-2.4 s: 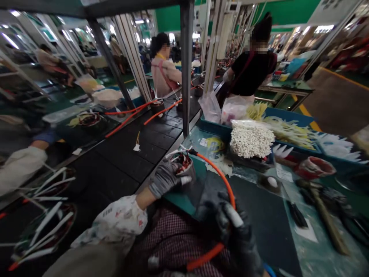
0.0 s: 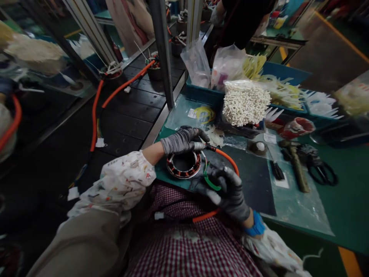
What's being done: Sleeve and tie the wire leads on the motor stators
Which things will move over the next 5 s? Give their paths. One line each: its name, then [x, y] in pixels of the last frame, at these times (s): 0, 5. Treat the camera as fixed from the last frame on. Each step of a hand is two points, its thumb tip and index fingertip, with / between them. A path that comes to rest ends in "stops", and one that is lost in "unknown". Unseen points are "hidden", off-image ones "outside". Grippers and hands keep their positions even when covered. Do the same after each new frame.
curved green circuit board: [212, 184] [218, 162]
left hand: [204, 147]/[208, 143] [141, 172]/[148, 166]
right hand: [209, 186]/[216, 172] [215, 167]/[212, 164]

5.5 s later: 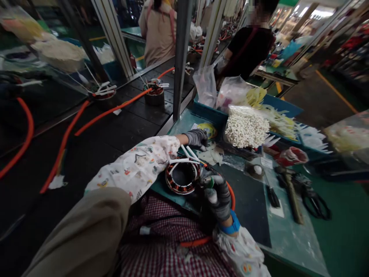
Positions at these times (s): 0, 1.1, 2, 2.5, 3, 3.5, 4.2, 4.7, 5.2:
motor stator with orange cable: [184, 176] [184, 176] [182, 171] [181, 172] [178, 192] [183, 193] [194, 191] [193, 190] [198, 187]
curved green circuit board: [212, 182] [221, 182] [174, 172] [178, 180] hidden hidden hidden hidden hidden
left hand: [215, 142]/[210, 140] [178, 188]/[186, 183] [164, 195]/[170, 192] [180, 185]/[191, 160] unknown
right hand: [205, 188]/[205, 183] [217, 189]/[213, 185] [176, 180]/[173, 171] [177, 184]/[178, 179] [177, 208]/[168, 204] [184, 216]/[172, 211] [195, 204]/[208, 178] [201, 201]/[213, 179] unknown

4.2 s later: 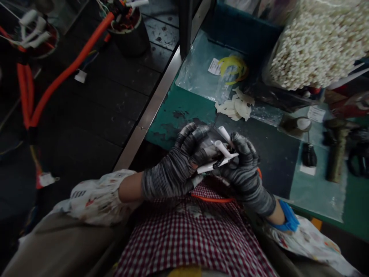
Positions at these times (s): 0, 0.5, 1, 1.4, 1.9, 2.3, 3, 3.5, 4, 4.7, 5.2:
motor stator with orange cable: [212, 152] [212, 150] [219, 147] [220, 148] [225, 149] [225, 149] [224, 149] [223, 148] [224, 148] [219, 143] [219, 145]
curved green circuit board: hidden hidden hidden hidden [213, 166] [212, 165] [210, 166] [210, 166] [212, 166] [206, 161] [207, 164]
left hand: [205, 174]/[228, 149] [209, 177]/[216, 146] [217, 167]/[224, 141] [217, 167]/[224, 140] [216, 165]/[230, 141] [213, 168]/[228, 139] [215, 166]/[230, 141] [217, 166]/[229, 139] [216, 165]/[231, 141] [218, 159]/[224, 129] [217, 161]/[224, 133]
right hand: [211, 163]/[231, 136] [219, 160]/[239, 137] unknown

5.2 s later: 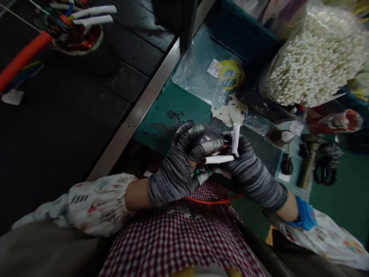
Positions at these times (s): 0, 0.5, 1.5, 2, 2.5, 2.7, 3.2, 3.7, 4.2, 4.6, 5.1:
motor stator with orange cable: [212, 151] [201, 135] [198, 133] [200, 134] [200, 134] [198, 135] [199, 133] [197, 134] [196, 132] stops
curved green circuit board: [199, 171] [196, 148] [197, 147] [203, 146] [202, 146] [204, 146] hidden hidden hidden [193, 144] [199, 145]
white zip tie: hidden hidden hidden [293, 151] [211, 168] [207, 150] [209, 159] [209, 153] [210, 150] [211, 148] hidden
left hand: [210, 169]/[221, 143] [199, 140]/[207, 102] [181, 147]/[196, 146] [203, 153]/[197, 149] [201, 155]/[198, 149] [204, 154]/[202, 149] [203, 154]/[202, 146] [202, 153]/[199, 146] [203, 152]/[200, 147] [186, 143]/[194, 143] [174, 143]/[181, 144]
right hand: [210, 169]/[216, 138] [208, 142]/[204, 135] [298, 107]/[307, 101] outside [227, 192]/[209, 184] [207, 148]/[204, 141] [210, 149]/[206, 147] [208, 160]/[204, 158] [192, 143]/[191, 143] [206, 132]/[210, 118] [211, 120]/[211, 97]

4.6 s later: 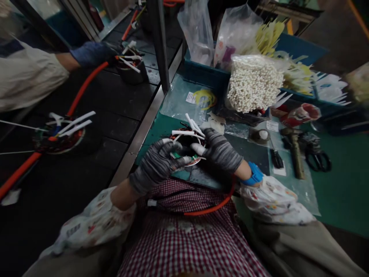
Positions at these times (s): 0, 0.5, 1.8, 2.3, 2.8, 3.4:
curved green circuit board: [186, 158] [191, 157] [197, 151] [197, 151] [197, 150] hidden
white zip tie: [201, 158] hidden [207, 133] [206, 135] [207, 135] [204, 136]
white zip tie: hidden hidden hidden [223, 176] [200, 173] [186, 143]
left hand: [180, 158]/[186, 156] [169, 159]/[175, 159] [182, 162]/[182, 157] [185, 165]/[183, 157] stops
right hand: [194, 145]/[196, 134] [194, 135]/[191, 119] [236, 106]/[238, 105] [241, 162]/[244, 164] [228, 189]/[207, 183] [185, 149]/[182, 148]

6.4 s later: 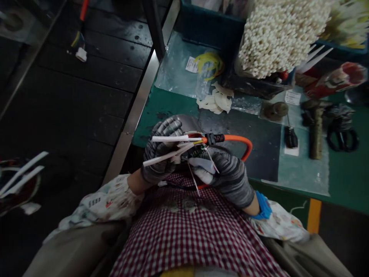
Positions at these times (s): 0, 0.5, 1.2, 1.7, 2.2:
curved green circuit board: hidden hidden [213, 140] [216, 136] [205, 144]
white zip tie: hidden hidden [239, 128] [242, 130] [228, 148]
white zip tie: hidden hidden [220, 163] [224, 157] [197, 165]
small white glue bottle: [203, 164] [222, 157] [239, 138] [252, 138] [291, 100]
right hand: [194, 167]/[192, 159] [209, 159]/[207, 151] [224, 139]/[227, 132] [241, 138]/[238, 132] [297, 109]/[323, 89]

